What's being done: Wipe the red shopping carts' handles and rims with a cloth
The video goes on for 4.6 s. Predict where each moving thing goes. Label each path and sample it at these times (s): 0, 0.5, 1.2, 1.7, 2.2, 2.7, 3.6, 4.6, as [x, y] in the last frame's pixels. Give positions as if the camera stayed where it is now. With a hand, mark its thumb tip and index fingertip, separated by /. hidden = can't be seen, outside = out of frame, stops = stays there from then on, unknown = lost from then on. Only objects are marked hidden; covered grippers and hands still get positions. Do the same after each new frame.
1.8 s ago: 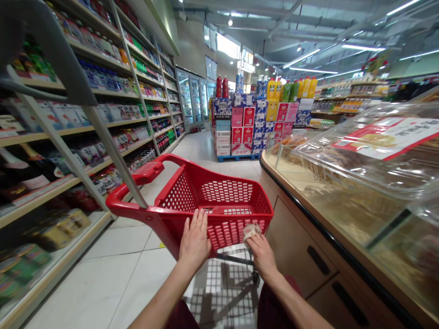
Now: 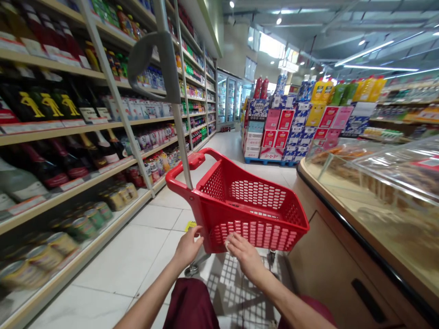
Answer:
white cloth: [228, 244] [204, 211] [192, 226] [249, 208] [262, 213] [261, 220] [252, 223] [287, 221]
red shopping cart: [241, 208] [241, 208] [241, 208] [241, 201] [242, 199] [245, 199] [245, 199] [242, 202]
left hand: [200, 236]/[203, 226] [191, 236]/[193, 224] [180, 234]/[182, 222] [217, 213]/[221, 197] [238, 222]/[239, 203] [263, 225]/[265, 226] unknown
right hand: [232, 242]/[224, 238] [208, 229]/[201, 221] [193, 231]/[187, 226] [247, 216]/[240, 203] [272, 228]/[264, 208] [271, 232]/[268, 212] [254, 232]/[247, 218] [287, 230]/[281, 216]

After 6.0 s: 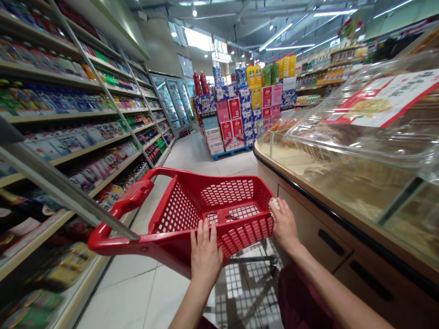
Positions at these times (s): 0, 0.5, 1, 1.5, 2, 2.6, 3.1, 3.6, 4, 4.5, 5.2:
white cloth: [274, 206] [240, 218] [246, 215] [265, 210] [244, 217] [268, 209] [237, 221] [246, 216] [246, 214] [247, 214] [237, 223]
right hand: [269, 220]/[259, 206] [255, 227]/[242, 215] [253, 229]/[241, 217] [262, 225]/[251, 210] [260, 226]/[247, 214] [266, 225]/[256, 210] [253, 231]/[240, 219] [252, 230]/[239, 217] [251, 229]/[237, 216] [248, 230]/[234, 215] [248, 235]/[238, 217]

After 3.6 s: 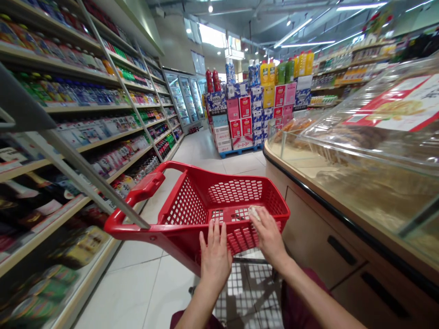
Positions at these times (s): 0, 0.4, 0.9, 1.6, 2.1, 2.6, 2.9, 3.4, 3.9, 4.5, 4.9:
white cloth: [254, 215] [254, 213] [254, 213] [244, 221] [197, 225] [200, 244] [180, 248] [193, 246] [216, 251] [186, 244] [175, 254]
red shopping cart: [217, 214] [217, 213] [217, 213] [217, 214] [219, 217] [220, 233] [217, 231] [220, 231] [220, 231] [224, 234] [225, 236]
left hand: [228, 247]/[225, 223] [211, 242]/[211, 221] [206, 243]/[203, 221] [245, 223]/[245, 214] [188, 228]/[195, 217] [185, 248]/[195, 234] [173, 254]/[184, 237] [183, 256]/[194, 240] [190, 255]/[202, 241] [191, 256]/[196, 239] [178, 270]/[189, 249]
right hand: [258, 230]/[246, 216] [257, 228]/[244, 214] [254, 229]/[242, 213] [254, 234]/[245, 216] [256, 229]/[245, 218] [262, 236]/[254, 236] [263, 237]/[255, 233] [263, 248]/[251, 232] [265, 248]/[254, 236] [272, 250]/[260, 238] [274, 251]/[260, 237]

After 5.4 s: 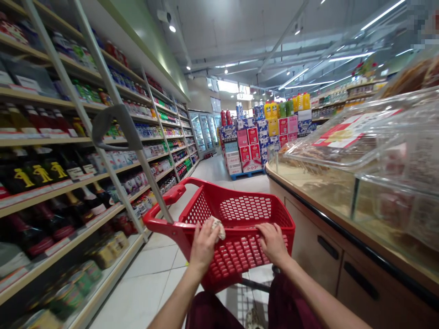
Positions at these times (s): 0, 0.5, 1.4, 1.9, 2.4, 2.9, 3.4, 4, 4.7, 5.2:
white cloth: [218, 228] [232, 231] [225, 230] [205, 226] [206, 223] [233, 225] [266, 223] [270, 222] [291, 220] [267, 224]
left hand: [207, 234]/[216, 225] [216, 235]/[225, 227] [214, 233]/[222, 225] [204, 231]/[212, 221] [201, 229]/[208, 218] [213, 237]/[215, 221] [214, 237]/[219, 223] [224, 239]/[226, 222] stops
right hand: [264, 237]/[255, 227] [268, 238]/[257, 227] [272, 236]/[261, 226] [272, 235]/[261, 225] [269, 234]/[261, 224] [221, 236]/[221, 219] [268, 228]/[259, 219] [275, 229]/[264, 219] [293, 227]/[284, 215] [282, 231]/[270, 219]

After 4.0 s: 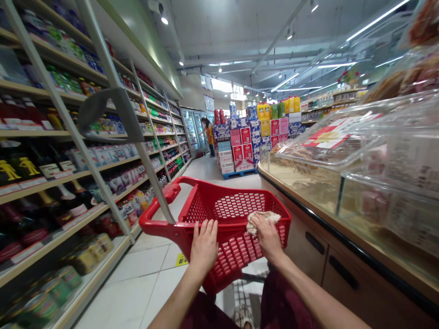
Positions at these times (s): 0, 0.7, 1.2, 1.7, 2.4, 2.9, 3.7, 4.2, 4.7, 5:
white cloth: [262, 220] [281, 218] [259, 222] [260, 217] [269, 216] [272, 216] [258, 220] [274, 216] [260, 218] [234, 250]
left hand: [216, 239]/[218, 221] [216, 239]/[218, 222] [218, 240]/[219, 222] [221, 241]/[220, 222] [220, 241]/[221, 222] [223, 241]/[222, 222] [222, 242]/[223, 222] [224, 242]/[225, 222] [214, 242]/[212, 221] [197, 243]/[200, 224]
right hand: [266, 227]/[256, 217] [284, 224]/[275, 213] [273, 229]/[262, 217] [263, 229]/[256, 219] [282, 229]/[268, 215] [283, 227]/[271, 214] [273, 228]/[259, 218] [276, 228]/[264, 215] [262, 232]/[252, 218] [236, 259]/[223, 249]

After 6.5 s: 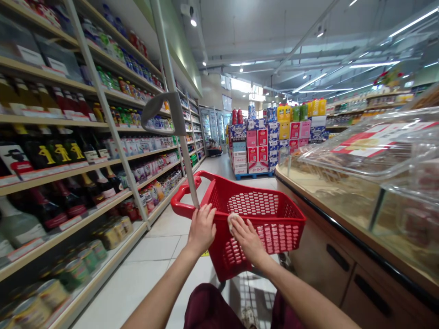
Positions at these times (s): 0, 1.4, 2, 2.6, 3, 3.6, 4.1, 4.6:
white cloth: [233, 221] [300, 221] [248, 237] [215, 212] [230, 214] [203, 181] [201, 184] [205, 161]
left hand: [211, 223]/[215, 209] [215, 227]/[218, 210] [253, 245]/[255, 246] [193, 214]/[194, 201] [200, 214]/[198, 210] [203, 216]/[202, 209] [199, 219]/[200, 210] [204, 217]/[205, 203]
right hand: [236, 234]/[228, 226] [309, 239]/[297, 223] [256, 245]/[249, 227] [228, 217]/[217, 207] [243, 220]/[233, 209] [211, 190]/[198, 175] [212, 193]/[195, 188] [215, 184]/[201, 175]

